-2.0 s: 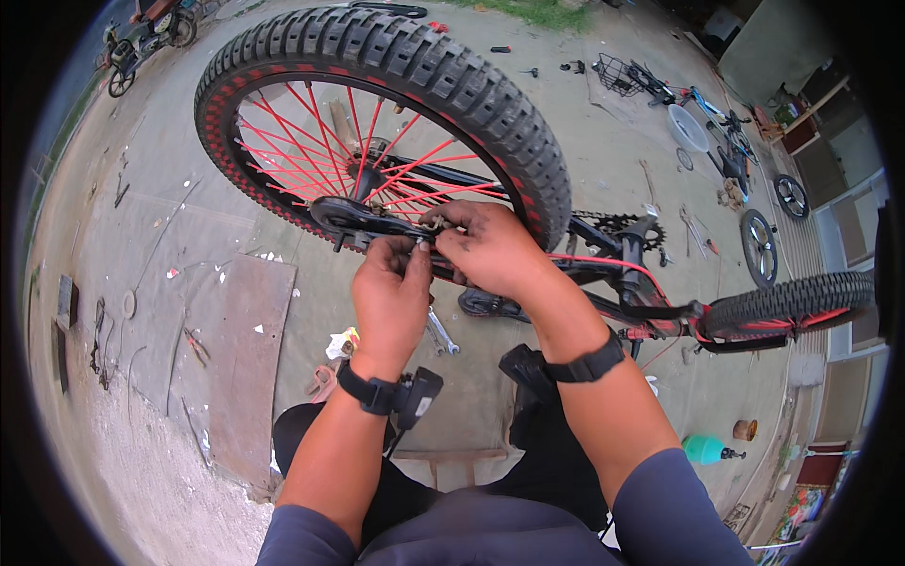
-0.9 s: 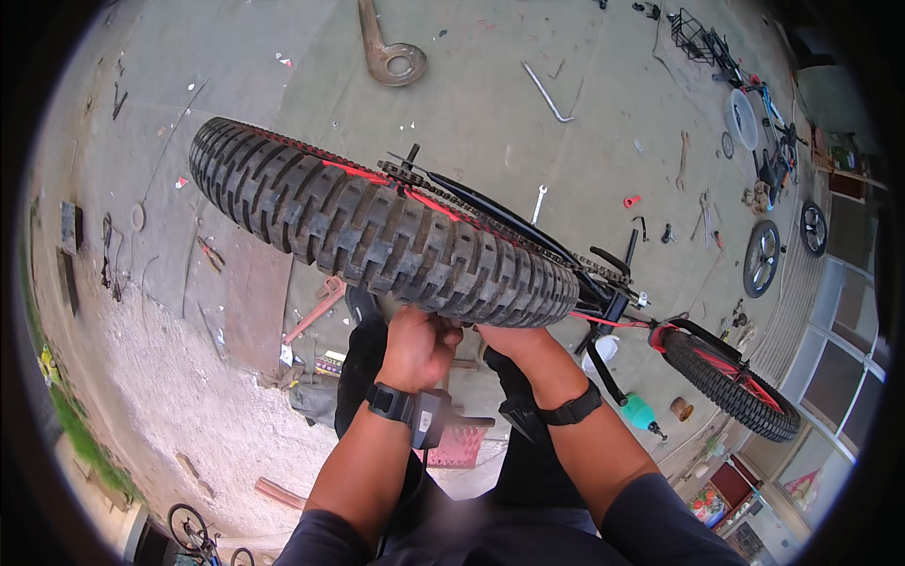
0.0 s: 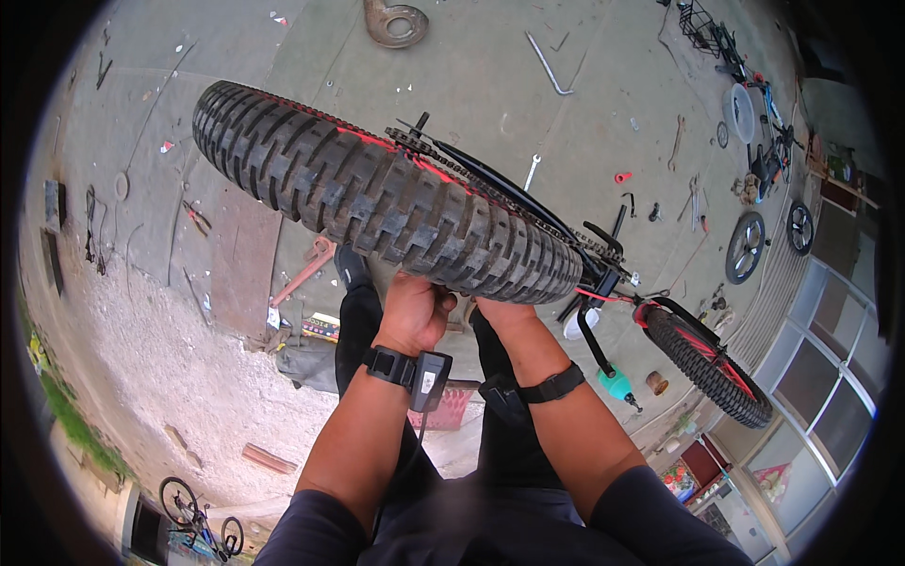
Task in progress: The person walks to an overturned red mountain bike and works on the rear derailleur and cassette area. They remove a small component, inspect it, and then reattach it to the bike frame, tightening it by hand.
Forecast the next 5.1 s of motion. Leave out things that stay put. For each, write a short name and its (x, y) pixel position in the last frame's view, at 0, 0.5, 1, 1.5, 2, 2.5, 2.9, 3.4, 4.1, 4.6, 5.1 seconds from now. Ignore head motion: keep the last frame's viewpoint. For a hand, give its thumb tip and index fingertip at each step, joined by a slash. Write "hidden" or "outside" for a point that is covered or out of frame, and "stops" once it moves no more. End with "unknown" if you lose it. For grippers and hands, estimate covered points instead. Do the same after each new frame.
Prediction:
right hand: (450, 258)/(471, 213) (478, 246)/(488, 220) (491, 249)/(498, 233) (495, 253)/(502, 234) (494, 249)/(495, 236) (494, 254)/(498, 240) (485, 253)/(488, 246) (482, 250)/(484, 247) (473, 249)/(472, 250) (471, 252)/(468, 255) (474, 260)/(471, 255)

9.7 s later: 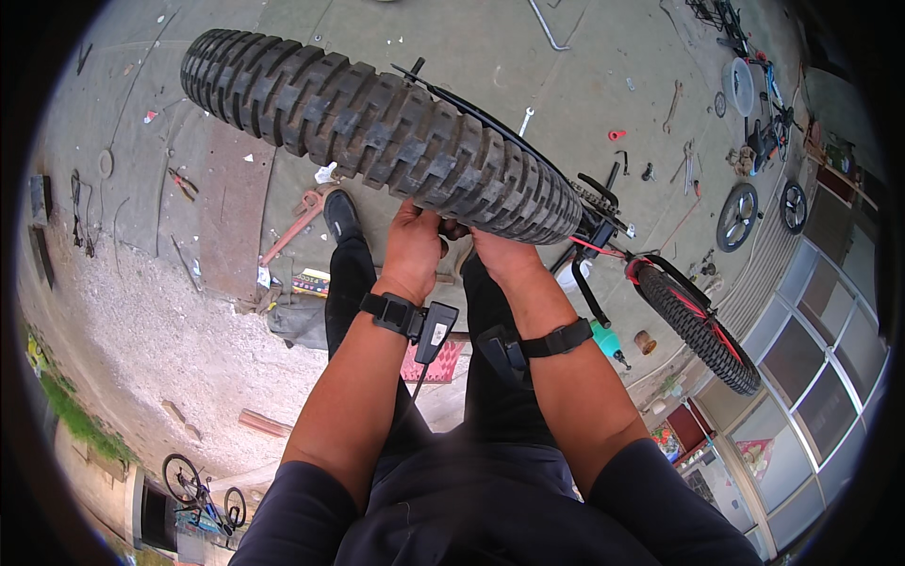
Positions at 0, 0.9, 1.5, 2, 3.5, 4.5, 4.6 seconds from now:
right hand: (457, 203)/(453, 206) (452, 206)/(457, 200) (449, 212)/(455, 187) (444, 212)/(454, 184) (455, 203)/(450, 215) (462, 193)/(458, 188) (460, 192)/(457, 188)

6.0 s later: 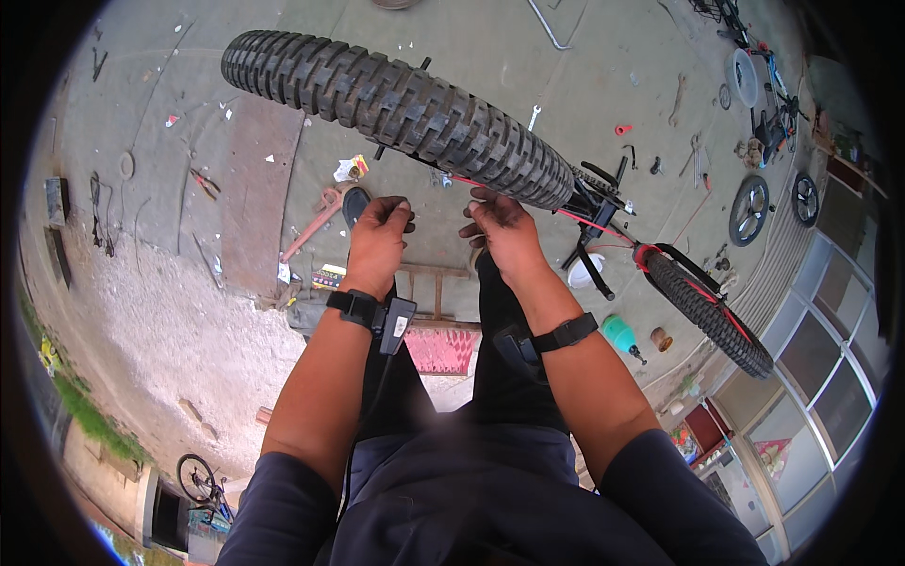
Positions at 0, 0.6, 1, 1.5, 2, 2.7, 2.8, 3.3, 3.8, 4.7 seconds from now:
left hand: (404, 205)/(407, 203) (276, 283)/(281, 283) (255, 313)/(258, 309) (215, 303)/(220, 297) (127, 240)/(136, 237) unknown
right hand: (469, 205)/(469, 198) (523, 287)/(530, 272) (516, 313)/(520, 298) (527, 307)/(530, 294) (443, 286)/(454, 274) (214, 80)/(243, 74) (227, 43)/(252, 44) outside outside outside

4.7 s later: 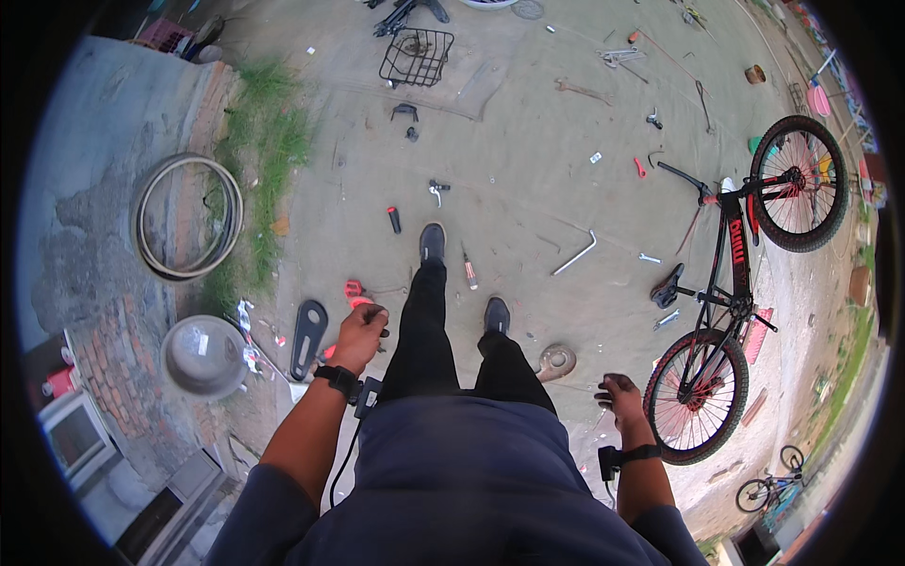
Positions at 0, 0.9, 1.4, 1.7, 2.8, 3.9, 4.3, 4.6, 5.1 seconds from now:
black plastic bracket: (404, 110) (404, 110) (404, 110) (406, 109) (403, 120) (411, 148) (467, 252) (496, 353) (506, 387)
left hand: (385, 313)/(385, 312) (389, 159)/(384, 155) (410, 130)/(402, 124) (415, 118)/(408, 114) (399, 118)/(400, 119) (405, 145)/(404, 142) (450, 271)/(461, 266) (472, 315)/(476, 315) (443, 295)/(440, 293)
right hand: (605, 378)/(603, 375) (504, 313)/(507, 312) (496, 336)/(497, 336) (498, 339)/(498, 339) (497, 330)/(497, 331) (487, 298)/(485, 300) (482, 259)/(470, 263) (509, 349)/(490, 353) (519, 394)/(499, 385)

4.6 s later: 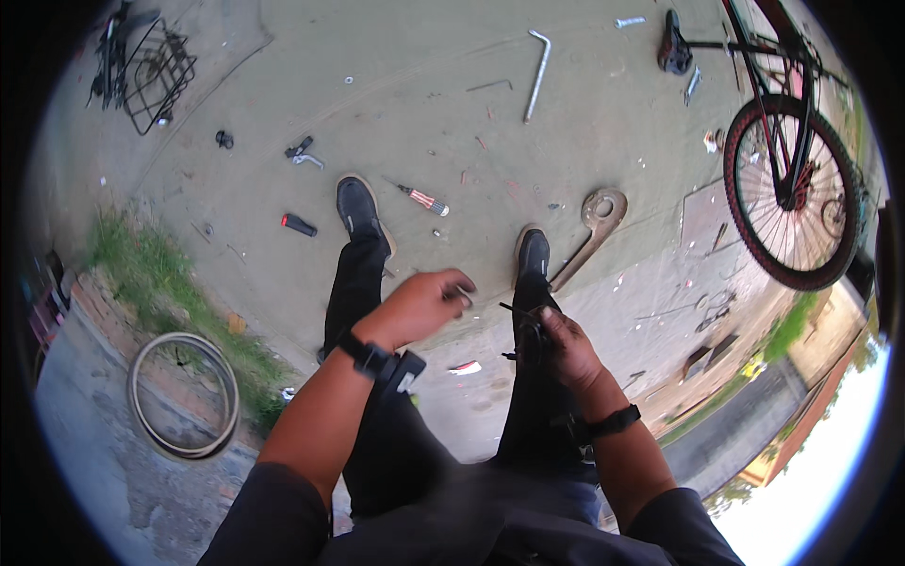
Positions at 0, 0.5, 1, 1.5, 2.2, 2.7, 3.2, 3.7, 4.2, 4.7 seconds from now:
black plastic bracket: (530, 334) (574, 328) (599, 320) (632, 381) (655, 441) (730, 397) (775, 354) (819, 302) (838, 256) (860, 198)
small silver metal fastener: (437, 232) (437, 232) hidden hidden (714, 349) (770, 326) (773, 344) hidden hidden hidden
left hand: (460, 301)/(466, 292) (421, 238)/(418, 238) (454, 244)/(453, 247) (524, 367)/(513, 351) (703, 357)/(699, 338) (759, 332)/(754, 324) (764, 343)/(759, 338) (785, 318)/(779, 310) (804, 295)/(797, 297) (810, 281)/(803, 276)
right hand: (545, 308)/(523, 323) (593, 325)/(562, 326) (605, 321)/(581, 312) (634, 368)/(621, 363) (658, 433)/(654, 429) (729, 390)/(725, 387) (775, 344)/(771, 345) (818, 291)/(814, 291) (837, 244)/(832, 243) (857, 185)/(852, 184)

